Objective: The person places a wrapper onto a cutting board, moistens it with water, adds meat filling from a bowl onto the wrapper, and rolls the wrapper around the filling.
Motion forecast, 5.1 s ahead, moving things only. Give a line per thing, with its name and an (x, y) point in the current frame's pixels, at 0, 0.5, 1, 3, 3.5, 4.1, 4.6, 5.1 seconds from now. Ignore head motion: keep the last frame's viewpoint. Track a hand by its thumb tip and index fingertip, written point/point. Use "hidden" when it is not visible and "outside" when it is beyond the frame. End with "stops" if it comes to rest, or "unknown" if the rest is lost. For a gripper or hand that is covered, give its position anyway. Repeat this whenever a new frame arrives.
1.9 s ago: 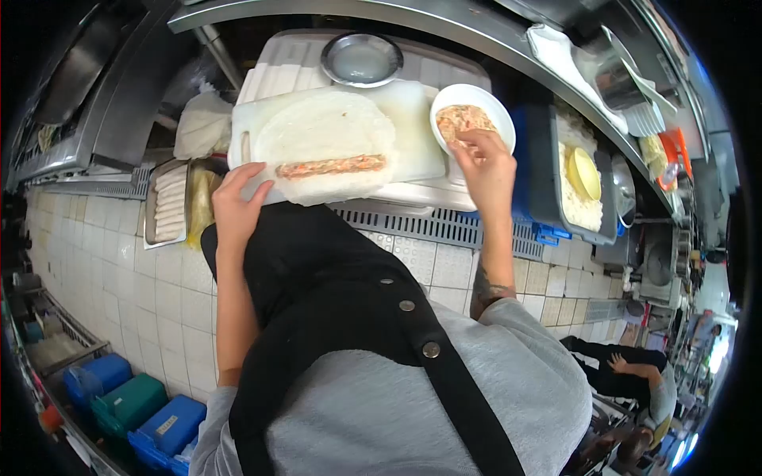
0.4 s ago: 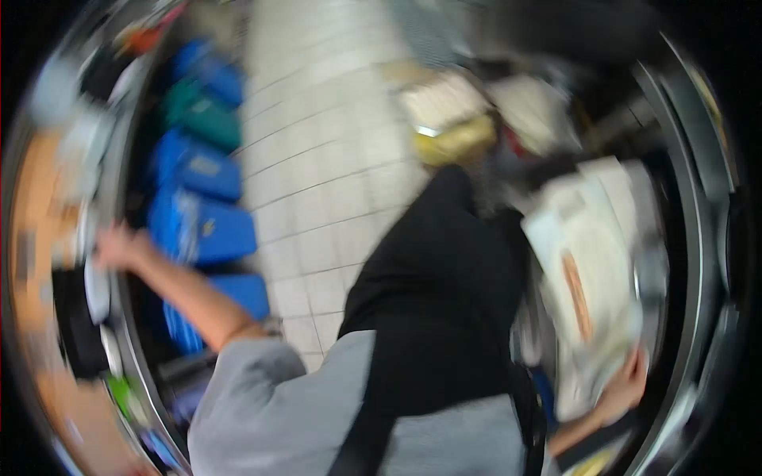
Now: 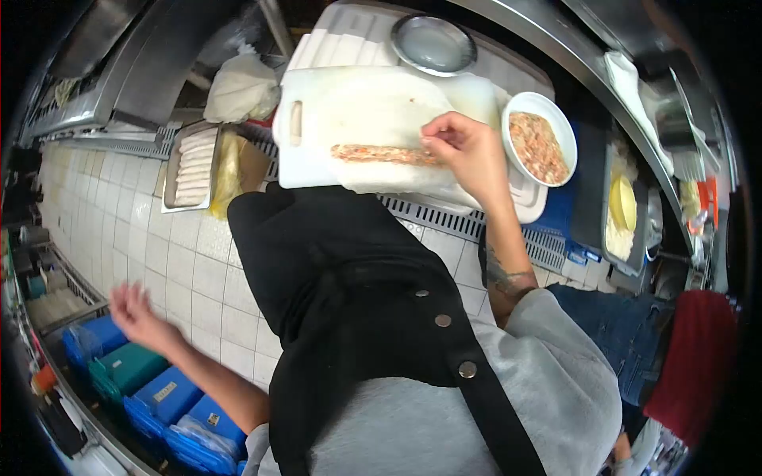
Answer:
left hand: (131, 298)/(119, 295) (89, 356)/(80, 371) (122, 358)/(110, 372) unknown
right hand: (431, 137)/(431, 131) (420, 153)/(415, 146) (399, 155)/(402, 149) unknown

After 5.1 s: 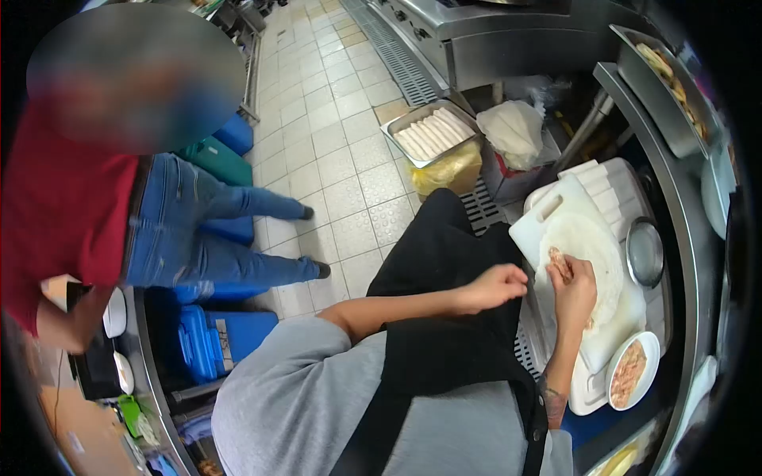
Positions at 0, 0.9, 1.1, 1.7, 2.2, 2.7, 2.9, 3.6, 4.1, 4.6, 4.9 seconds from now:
spring roll wrapper with meat filling: (586, 264) (583, 280) (586, 285) (602, 283) (592, 265) (597, 264) (598, 268) (588, 274) (583, 269) (588, 279) (589, 282)
left hand: (524, 290)/(526, 283) (547, 305)/(548, 308) (550, 304)/(552, 308) (597, 263)/(596, 268) (611, 252)/(610, 253) (606, 250)/(608, 253) (604, 251)/(608, 254) (608, 271)/(613, 277) (609, 269)/(614, 273) (563, 275)/(573, 267) (570, 283)/(579, 274)
right hand: (555, 268)/(567, 260) (553, 338)/(578, 323) (549, 336)/(566, 321) (615, 302)/(617, 294) (583, 278)/(590, 269) (566, 268)/(574, 257) (565, 273)/(575, 259) (581, 301)/(593, 293) (570, 284)/(581, 277) (579, 305)/(589, 298) (577, 305)/(588, 295)

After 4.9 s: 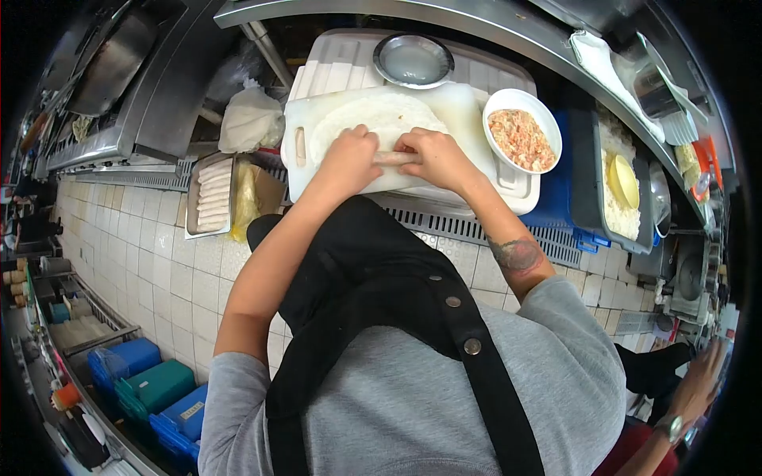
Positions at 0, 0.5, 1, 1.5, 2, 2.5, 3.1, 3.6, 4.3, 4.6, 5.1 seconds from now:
spring roll wrapper with meat filling: (387, 146) (385, 149) (386, 145) (381, 146) (381, 145) (386, 139) (374, 138) (382, 129) (379, 124) (380, 118) (373, 113)
left hand: (377, 167)/(373, 153) (354, 168)/(355, 154) (347, 157)/(343, 150) (359, 149)/(361, 143) (354, 158)/(361, 144) (351, 144)/(356, 138) (349, 148)/(351, 139) (342, 130)/(346, 125) (340, 128)/(345, 116) (339, 118)/(344, 111) (337, 116)/(342, 103)
right hand: (405, 169)/(402, 152) (416, 169)/(417, 153) (423, 156)/(429, 149) (405, 154)/(394, 142) (407, 159)/(402, 145) (416, 142)/(417, 137) (396, 148)/(389, 134) (423, 136)/(420, 126) (419, 129)/(414, 118) (418, 115)/(416, 111) (413, 117)/(411, 113)

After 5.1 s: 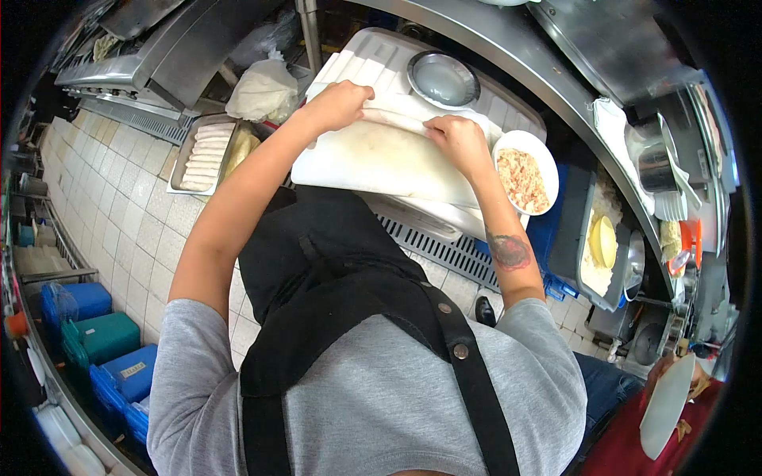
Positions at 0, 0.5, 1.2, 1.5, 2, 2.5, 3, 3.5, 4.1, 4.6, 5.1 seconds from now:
spring roll wrapper with meat filling: (394, 118) (391, 110) (396, 139) (394, 139) (374, 141) (336, 158) (319, 166) (341, 166) (369, 145) (413, 106) (387, 91)
left hand: (358, 110)/(367, 99) (358, 100)/(363, 100) (376, 142)/(383, 127) (404, 170)/(403, 130) (401, 159)/(408, 159) (381, 148)/(362, 160) (360, 162)/(360, 165) (374, 169)/(365, 157) (413, 159)/(401, 151) (372, 121)/(392, 115) (418, 103)/(401, 109)
right hand: (431, 132)/(430, 128) (428, 126)/(419, 113) (419, 153)/(411, 135) (413, 161)/(411, 133) (402, 171)/(400, 151) (372, 148)/(360, 109) (334, 155)/(320, 145) (358, 161)/(348, 151) (384, 145)/(383, 123) (459, 99)/(448, 67) (432, 121)/(447, 102)

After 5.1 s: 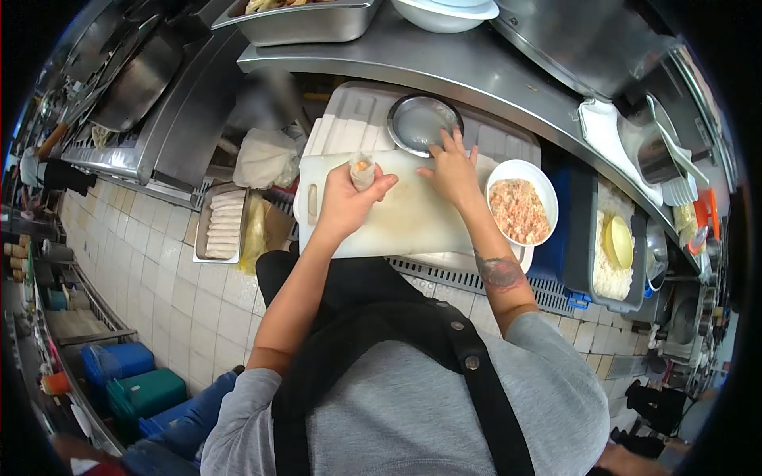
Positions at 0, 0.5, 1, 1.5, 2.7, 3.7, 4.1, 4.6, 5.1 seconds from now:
spring roll wrapper with meat filling: (362, 173) (354, 169) (344, 182) (344, 202) (315, 186) (222, 216) (227, 209) stops
left hand: (393, 178)/(379, 186) (387, 164)/(375, 170) (389, 182)/(381, 177) (398, 204)/(392, 196) (370, 169)/(357, 157) (227, 212)/(226, 217) (233, 206)/(228, 214) (233, 208)/(229, 214) (239, 208)/(237, 215)
right hand: (420, 173)/(431, 149) (412, 153)/(420, 132) (355, 189)/(364, 174) (363, 192)/(363, 185) (404, 148)/(403, 150) (393, 204)/(394, 202) stops

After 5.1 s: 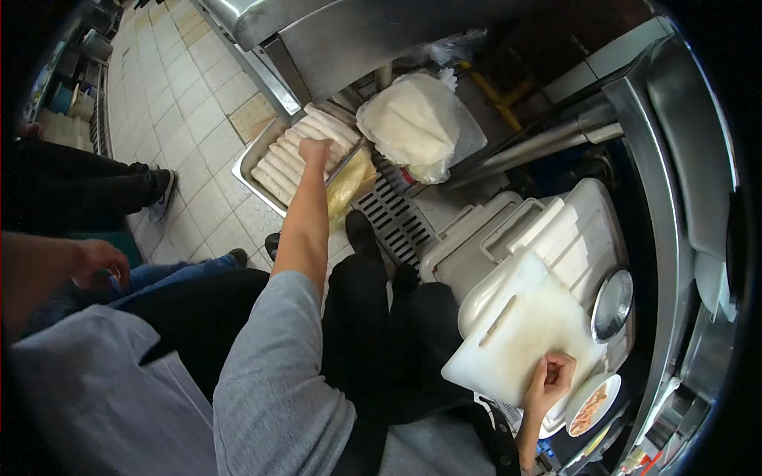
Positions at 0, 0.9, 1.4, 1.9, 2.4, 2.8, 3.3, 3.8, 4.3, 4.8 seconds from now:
thin white spring roll wrapper: hidden (413, 123) (425, 123) (423, 123) (418, 121) (477, 80) (540, 81) (567, 430) (541, 380) (528, 363)
left hand: (329, 142)/(321, 147) (390, 140)/(381, 141) (407, 90)/(404, 95) (406, 88)/(398, 106) (399, 93)/(382, 97) (460, 35)/(463, 39) outside/(536, 9) outside/(650, 438) (549, 384)/(564, 373) (555, 378)/(554, 372)
right hand: (544, 360)/(547, 362) (540, 364)/(546, 363) (539, 367)/(545, 365) (539, 364)/(543, 364) (541, 363)/(545, 365) (542, 364)/(545, 364) (547, 369)/(561, 359) (590, 404)/(582, 358) (565, 383)/(568, 361) (558, 380)/(557, 369)

